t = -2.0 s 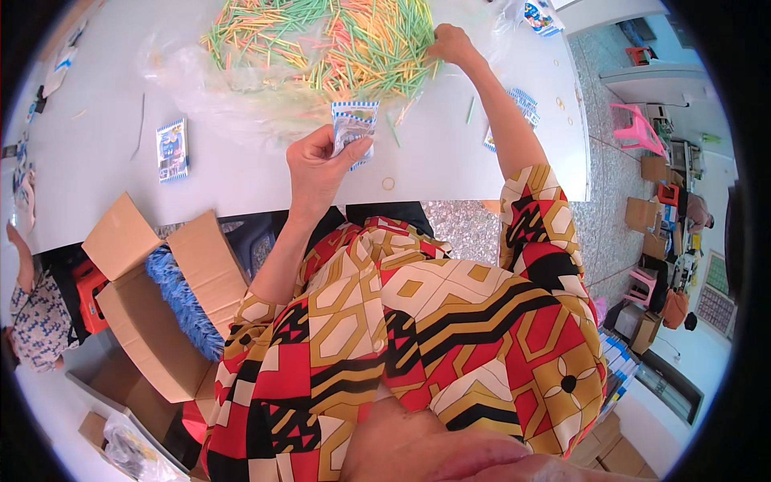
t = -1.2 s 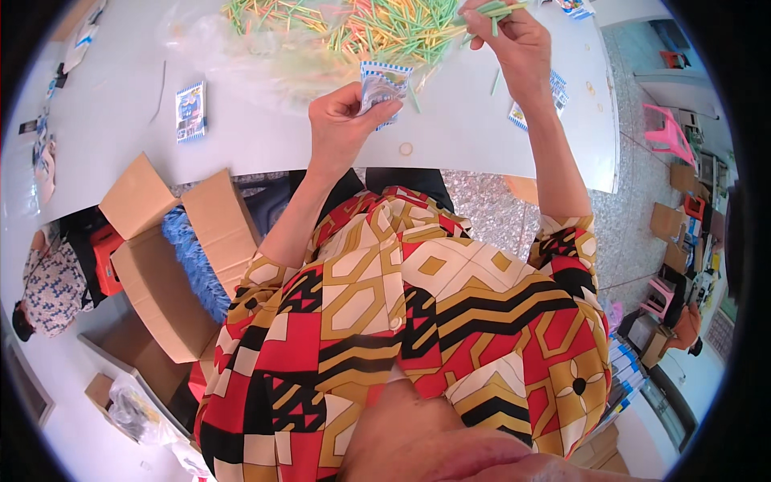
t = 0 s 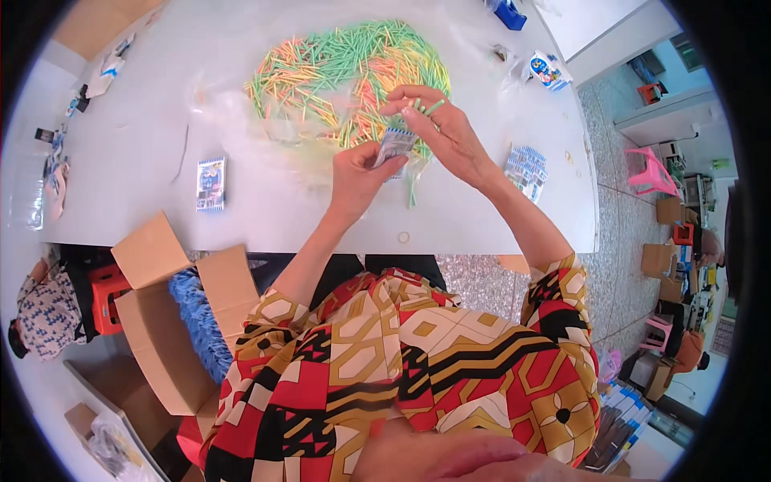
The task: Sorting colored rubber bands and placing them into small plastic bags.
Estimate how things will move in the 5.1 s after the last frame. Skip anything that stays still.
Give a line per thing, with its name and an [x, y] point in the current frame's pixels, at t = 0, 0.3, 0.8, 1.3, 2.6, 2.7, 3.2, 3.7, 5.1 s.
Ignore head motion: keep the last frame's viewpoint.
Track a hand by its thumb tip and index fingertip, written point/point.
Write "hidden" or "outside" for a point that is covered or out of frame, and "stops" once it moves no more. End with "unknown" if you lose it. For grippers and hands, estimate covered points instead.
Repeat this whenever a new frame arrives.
small blue-and-white plastic bag: [395, 147] [394, 141] [398, 148] [410, 151] [388, 158] [398, 161] [404, 167] [407, 163] [408, 173]
few green rubber bands: hidden hidden hidden hidden [422, 152] [453, 120] [431, 136] [424, 133] hidden
left hand: [400, 159]/[394, 160] [397, 152]/[391, 151] [405, 159]/[405, 150] [386, 142]/[404, 147] [371, 165]/[378, 155] [380, 168]/[387, 156] [388, 172]/[401, 160] [385, 165]/[400, 159] [386, 165]/[404, 170]
right hand: [406, 114]/[391, 114] [414, 97]/[383, 93] [426, 110]/[395, 100] [426, 111]/[412, 103] [428, 160]/[423, 151] [449, 138]/[444, 126] [440, 158]/[439, 152] [430, 147]/[420, 123] [446, 164]/[436, 140]

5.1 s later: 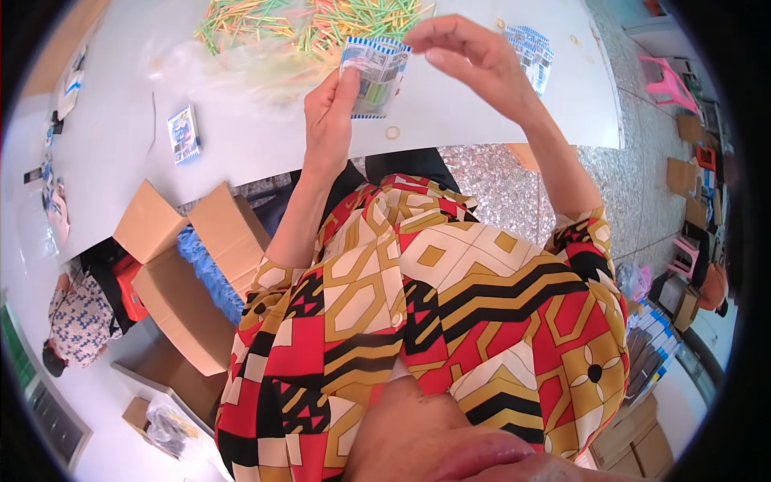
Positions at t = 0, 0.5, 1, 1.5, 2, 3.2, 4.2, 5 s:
small blue-and-white plastic bag: [373, 77] [433, 88] [521, 69] [514, 63] [510, 30] [536, 44] stops
small blue-and-white plastic bags: hidden hidden hidden hidden hidden [180, 118] [274, 69] [326, 98]
left hand: [355, 71]/[382, 72] [380, 79]/[388, 86] [470, 82]/[465, 58] [482, 70]/[475, 43] [486, 45]/[479, 22] [193, 123]/[168, 132] [297, 86]/[242, 69] [338, 95]/[343, 76]
right hand: [430, 57]/[411, 31] [419, 89]/[415, 68] [510, 67]/[514, 70] [509, 66]/[532, 54] [527, 44]/[544, 37] [514, 25]/[507, 11] [297, 54]/[290, 39] [332, 74]/[327, 63]

